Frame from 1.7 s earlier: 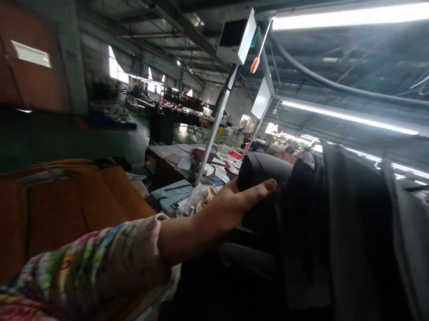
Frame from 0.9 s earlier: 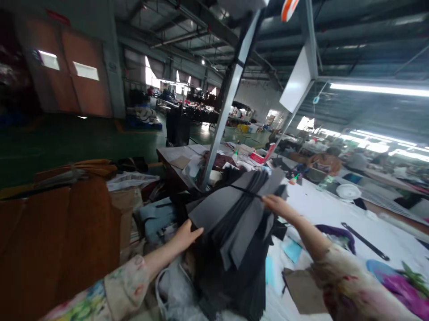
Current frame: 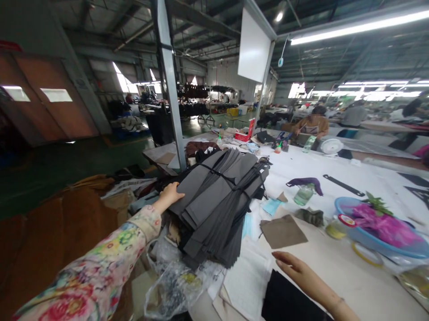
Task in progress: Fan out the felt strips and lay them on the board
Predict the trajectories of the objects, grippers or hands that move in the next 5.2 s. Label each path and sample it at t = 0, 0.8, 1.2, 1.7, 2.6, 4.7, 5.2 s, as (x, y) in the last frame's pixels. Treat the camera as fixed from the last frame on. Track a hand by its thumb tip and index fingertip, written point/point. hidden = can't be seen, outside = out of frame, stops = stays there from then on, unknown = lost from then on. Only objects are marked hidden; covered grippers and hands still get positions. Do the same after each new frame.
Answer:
single curved grey felt strip: hidden (219, 243) (265, 236) (275, 246) (217, 219) (214, 303) (353, 314)
thick stack of dark felt strips: (204, 196) (204, 196) (204, 196) (210, 198) (203, 202) (155, 271) (314, 238)
left hand: (185, 193)/(180, 187) (210, 287)/(214, 286) (190, 192)/(187, 186) (205, 200)/(197, 188) (203, 203)/(201, 184) (162, 289)/(171, 223) unknown
right hand: (277, 262)/(271, 256) (227, 239)/(221, 232) (272, 256)/(266, 244) (277, 257)/(278, 249) (227, 206)/(224, 205) outside/(182, 315) outside

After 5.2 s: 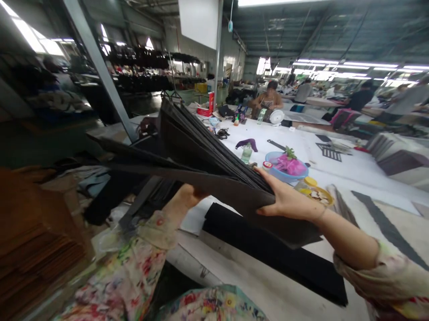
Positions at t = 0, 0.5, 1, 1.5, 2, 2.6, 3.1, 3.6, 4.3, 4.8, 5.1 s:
single curved grey felt strip: (218, 190) (274, 203) hidden hidden hidden hidden hidden hidden hidden hidden hidden
thick stack of dark felt strips: (218, 165) (263, 183) (261, 201) (255, 204) (256, 212) (261, 222) (264, 220) (257, 212) (261, 203) (257, 201) (258, 200)
flat stack of black felt strips: (271, 250) (271, 250) (271, 250) (271, 250) (271, 250) (271, 250) (271, 250) (259, 242) (265, 241) (269, 225) (269, 224)
right hand: (260, 210)/(257, 167) (295, 210)/(288, 180) (274, 214)/(274, 192) (284, 217)/(284, 201) (346, 230)/(333, 224) (331, 224)/(317, 221) (296, 220)/(299, 207) (258, 218)/(260, 199) (261, 205)/(261, 189) (262, 205)/(262, 187) (264, 207)/(262, 188)

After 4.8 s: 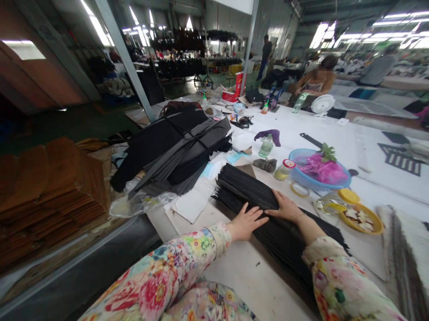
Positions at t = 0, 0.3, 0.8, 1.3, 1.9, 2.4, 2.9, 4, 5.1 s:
thick stack of dark felt strips: (268, 203) (269, 202) (258, 230) (247, 242) (241, 228) (244, 225) stops
flat stack of black felt strips: (268, 236) (269, 235) (245, 262) (226, 269) hidden hidden hidden hidden hidden
thin stack of dark grey felt strips: hidden hidden hidden hidden (171, 157) (171, 157) (177, 147) (162, 185) (292, 205)
left hand: (254, 229)/(269, 218) (256, 232)/(260, 217) (239, 263)/(242, 247) (216, 266)/(237, 248) (204, 227)/(216, 219) (178, 196)/(185, 179) (168, 155)/(164, 147) (146, 241)/(157, 222) (202, 234)/(213, 218)
right hand: (267, 210)/(273, 189) (269, 214)/(273, 191) (260, 251)/(261, 219) (246, 237)/(249, 224) (226, 221)/(233, 207) (235, 214)/(240, 211) (239, 218)/(245, 216) (142, 209)/(157, 195) (296, 219)/(294, 191)

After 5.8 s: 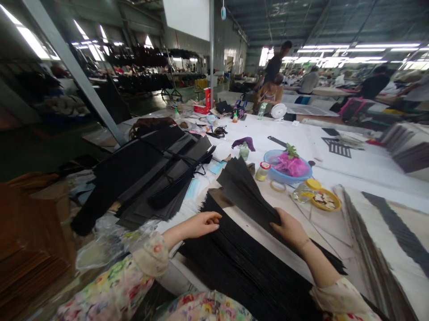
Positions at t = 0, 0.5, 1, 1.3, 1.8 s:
thick stack of dark felt strips: (251, 259) (251, 259) (251, 259) (251, 259) (251, 249)
thin stack of dark grey felt strips: (265, 210) (245, 222) (246, 225) (246, 224) (251, 225)
brown fabric square: (218, 197) (218, 197) (223, 166) (226, 152) (229, 155)
left hand: (219, 229)/(223, 220) (200, 186)/(202, 183) unknown
right hand: (272, 224)/(271, 212) (259, 240)/(256, 221) (264, 240)/(258, 228) (255, 233)/(253, 222) (394, 308)/(367, 294)

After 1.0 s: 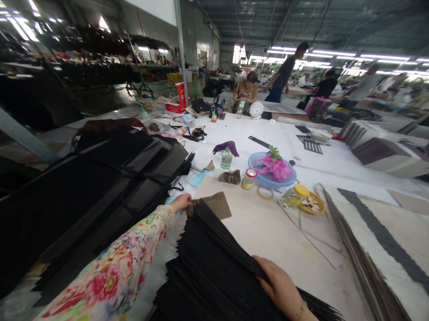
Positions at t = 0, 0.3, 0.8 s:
thick stack of dark felt strips: (221, 284) (221, 284) (239, 303)
brown fabric square: (207, 183) (207, 163) (212, 167)
right hand: (263, 279)/(254, 259) (252, 271)/(247, 253) outside

